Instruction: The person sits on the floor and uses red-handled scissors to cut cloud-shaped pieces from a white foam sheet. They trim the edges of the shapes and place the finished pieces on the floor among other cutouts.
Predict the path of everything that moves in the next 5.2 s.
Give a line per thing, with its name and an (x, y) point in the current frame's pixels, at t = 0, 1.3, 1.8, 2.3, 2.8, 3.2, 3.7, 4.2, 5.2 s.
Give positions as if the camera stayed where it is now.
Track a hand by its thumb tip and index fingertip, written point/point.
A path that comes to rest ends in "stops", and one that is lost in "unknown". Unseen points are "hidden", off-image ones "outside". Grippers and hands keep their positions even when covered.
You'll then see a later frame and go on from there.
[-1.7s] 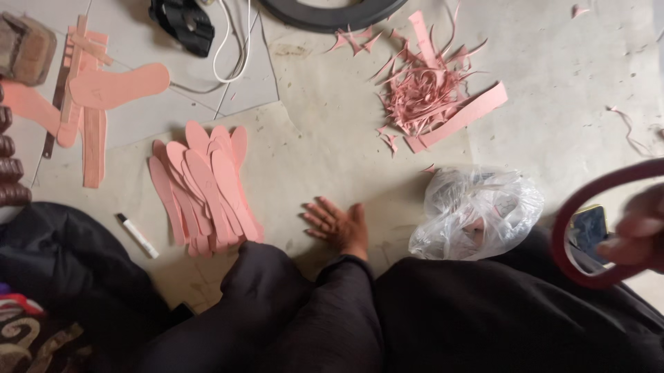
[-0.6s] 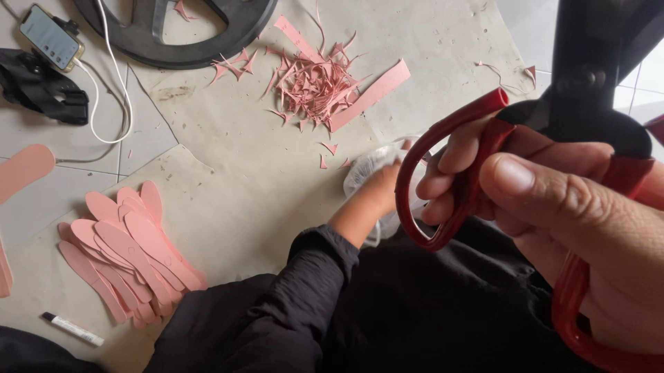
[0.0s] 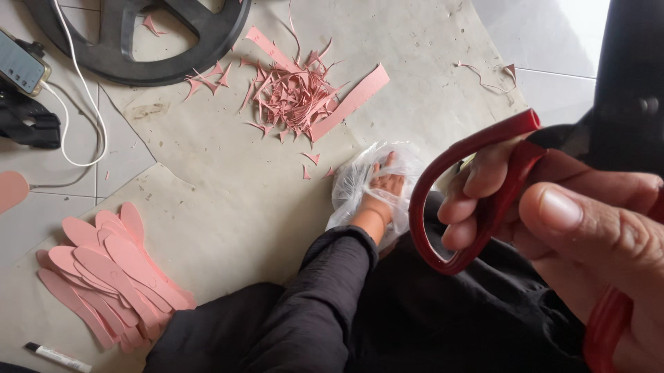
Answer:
red-handled scissors: (612, 150) (582, 215) (546, 176) (497, 171) (468, 175) (501, 178) (510, 179) (489, 186) (473, 167)
clear plastic bag: (376, 192) (352, 244) (329, 213) (369, 238) (388, 232) (396, 228) (396, 228) (380, 202) (380, 202)
stack of dark brown pieces: hidden hidden hidden hidden (355, 224) (362, 224) (370, 224) (279, 225) (297, 192)
white patterned sheet scrap: hidden hidden hidden (361, 231) (386, 214) (397, 216) (395, 215) (304, 198) (312, 182)
left hand: (402, 186)/(402, 177) (459, 146)/(490, 154) (333, 186)/(319, 172) (358, 215)/(362, 196) (380, 200)/(366, 197) (403, 197)/(373, 199) (390, 200)/(375, 200) (297, 198)/(291, 202) (278, 211)/(287, 200)
right hand: (541, 196)/(476, 191) (503, 246)/(413, 232) (466, 198)/(411, 213) (427, 186)/(387, 206) (410, 202)/(376, 216) (439, 206)/(396, 219) (445, 210)/(401, 217) (427, 219)/(388, 227) (428, 189)/(392, 205)

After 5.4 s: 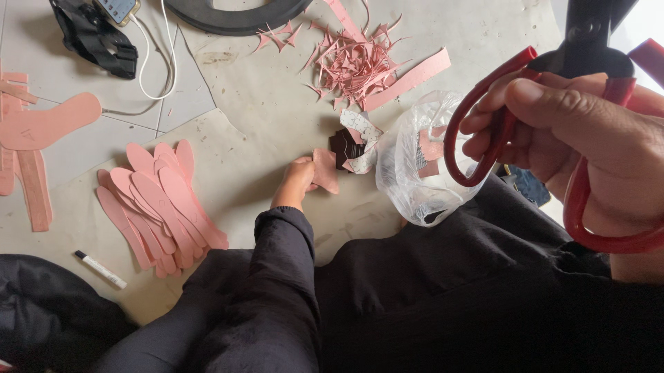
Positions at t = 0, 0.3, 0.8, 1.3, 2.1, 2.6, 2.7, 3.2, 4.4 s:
red-handled scissors: (583, 64) (579, 61) (572, 56) (588, 68) (564, 55) (574, 50) (575, 48) (574, 57) (553, 54)
clear plastic bag: (427, 161) (427, 161) (427, 161) (427, 161) (427, 161) (427, 161) (431, 161) (435, 150) (447, 130)
white patterned sheet scrap: (361, 140) (361, 140) (361, 140) (366, 130) (379, 147) (379, 147) (379, 147) (379, 147) hidden
small pink sheet scrap: (325, 171) (319, 157) (442, 185) hidden hidden hidden hidden hidden hidden
left hand: (323, 156)/(328, 155) (314, 135)/(316, 146) (442, 136)/(434, 130) (372, 122)/(353, 119) (406, 131)/(405, 126) (425, 150)/(423, 124) (436, 155)/(433, 146) (504, 172)/(497, 129) (382, 133)/(382, 115)
right hand: (538, 93)/(492, 116) (533, 92)/(489, 115) (522, 82)/(473, 109) (543, 88)/(491, 115) (512, 83)/(470, 111) (524, 74)/(479, 103) (527, 77)/(482, 102) (520, 82)/(480, 118) (503, 81)/(453, 120)

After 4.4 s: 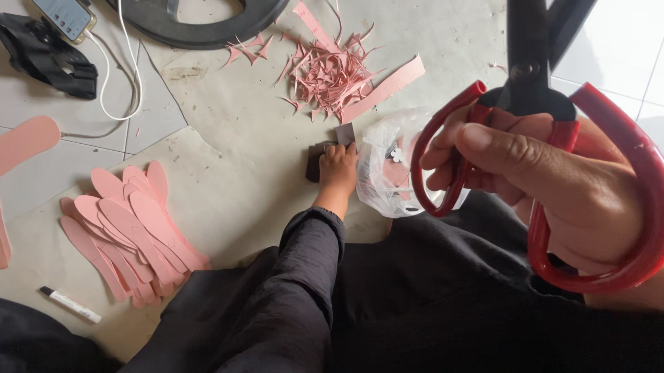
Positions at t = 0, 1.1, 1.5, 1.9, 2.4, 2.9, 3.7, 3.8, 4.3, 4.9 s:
red-handled scissors: (527, 102) (502, 107) (521, 106) (538, 106) (536, 109) (552, 117) (474, 71) (448, 84) (386, 144) (331, 134)
clear plastic bag: (405, 166) (405, 166) (429, 180) (418, 175) (426, 188) (395, 168) stops
white foam piece with cloud outline: hidden hidden hidden hidden hidden (333, 180) outside outside (234, 49) (202, 68)
left hand: (360, 151)/(359, 132) (384, 153)/(390, 157) (433, 147)/(441, 150) (402, 126)/(425, 133) (458, 122)/(442, 114) (333, 155)/(329, 152) (269, 25)/outside (240, 21)/outside (220, 51)/(212, 17) (174, 68)/(182, 35)
right hand: (478, 129)/(429, 162) (466, 133)/(426, 156) (480, 134)/(439, 154) (491, 140)/(447, 153) (492, 157)/(447, 161) (498, 145)/(454, 165) (413, 105)/(424, 136) (386, 122)/(404, 135) (333, 204)/(405, 162) (349, 162)/(330, 165)

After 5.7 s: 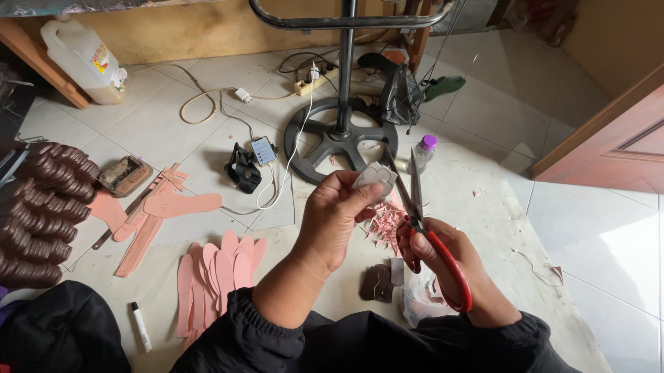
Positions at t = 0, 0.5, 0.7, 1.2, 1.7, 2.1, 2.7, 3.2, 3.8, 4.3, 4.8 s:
white foam piece with cloud outline: (375, 181) (386, 192) (387, 191) (390, 187) (386, 190) (387, 196) (382, 193) (374, 198) (378, 201) (381, 205) (395, 215)
left hand: (375, 187)/(369, 182) (384, 195)/(376, 192) (383, 195)/(376, 191) (385, 191)/(381, 191) (387, 195)/(378, 190) (393, 200)/(381, 194) (389, 197)/(377, 193) (380, 207)/(374, 195) (383, 212)/(376, 198) (388, 207)/(385, 199) (394, 215)/(394, 209)
right hand: (416, 234)/(401, 239) (404, 242)/(400, 243) (406, 241)/(401, 242) (405, 232)/(406, 249) (402, 236)/(405, 250) (399, 247)/(400, 248) (398, 241)/(400, 247) (396, 249)/(406, 254) (398, 251)/(406, 255) (402, 253)/(404, 259) (408, 252)/(399, 251)

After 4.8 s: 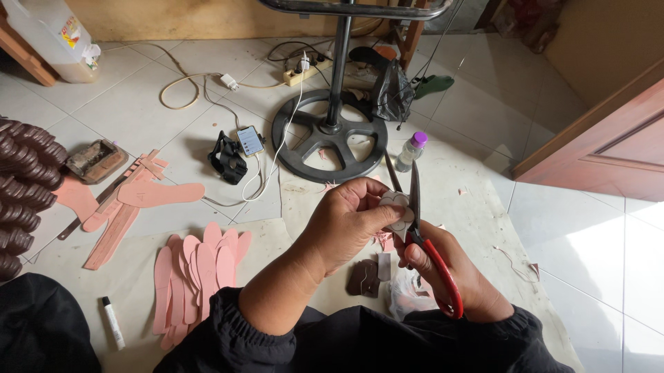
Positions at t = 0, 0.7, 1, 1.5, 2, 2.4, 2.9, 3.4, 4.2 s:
left hand: (395, 210)/(395, 204) (397, 210)/(398, 204) (403, 210)/(404, 203) (403, 203)/(407, 196) (400, 202)/(403, 203) (397, 199)/(400, 199) (394, 200)/(395, 202) (395, 204)/(396, 203) (397, 211)/(395, 213)
right hand: (411, 248)/(397, 247) (400, 258)/(395, 245) (407, 256)/(402, 245) (409, 249)/(411, 249) (406, 255)/(407, 251) (407, 251)/(411, 252) (405, 259)/(409, 254) stops

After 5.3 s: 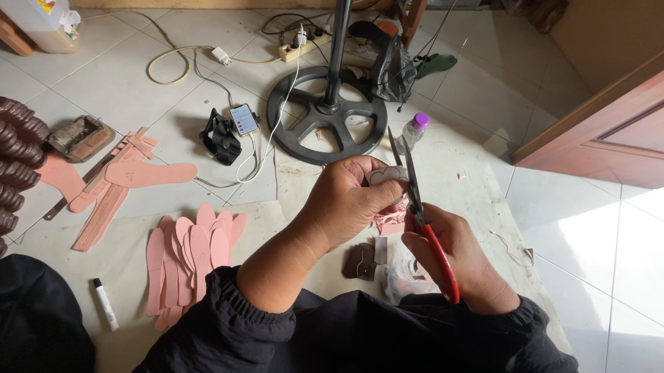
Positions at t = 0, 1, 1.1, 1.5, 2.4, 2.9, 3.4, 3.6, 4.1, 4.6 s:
white foam piece with cloud outline: (388, 180) (388, 181) (388, 181) (391, 165) (392, 168) (383, 171) (379, 173) (380, 175) (378, 176) (386, 174)
left hand: (399, 186)/(401, 184) (401, 186)/(402, 187) (401, 186)/(402, 186) (397, 177)/(398, 169) (402, 176)/(398, 173) (392, 182)/(396, 171) (390, 187)/(387, 168) (388, 192)/(378, 164) (384, 191)/(369, 162) (393, 182)/(388, 168)

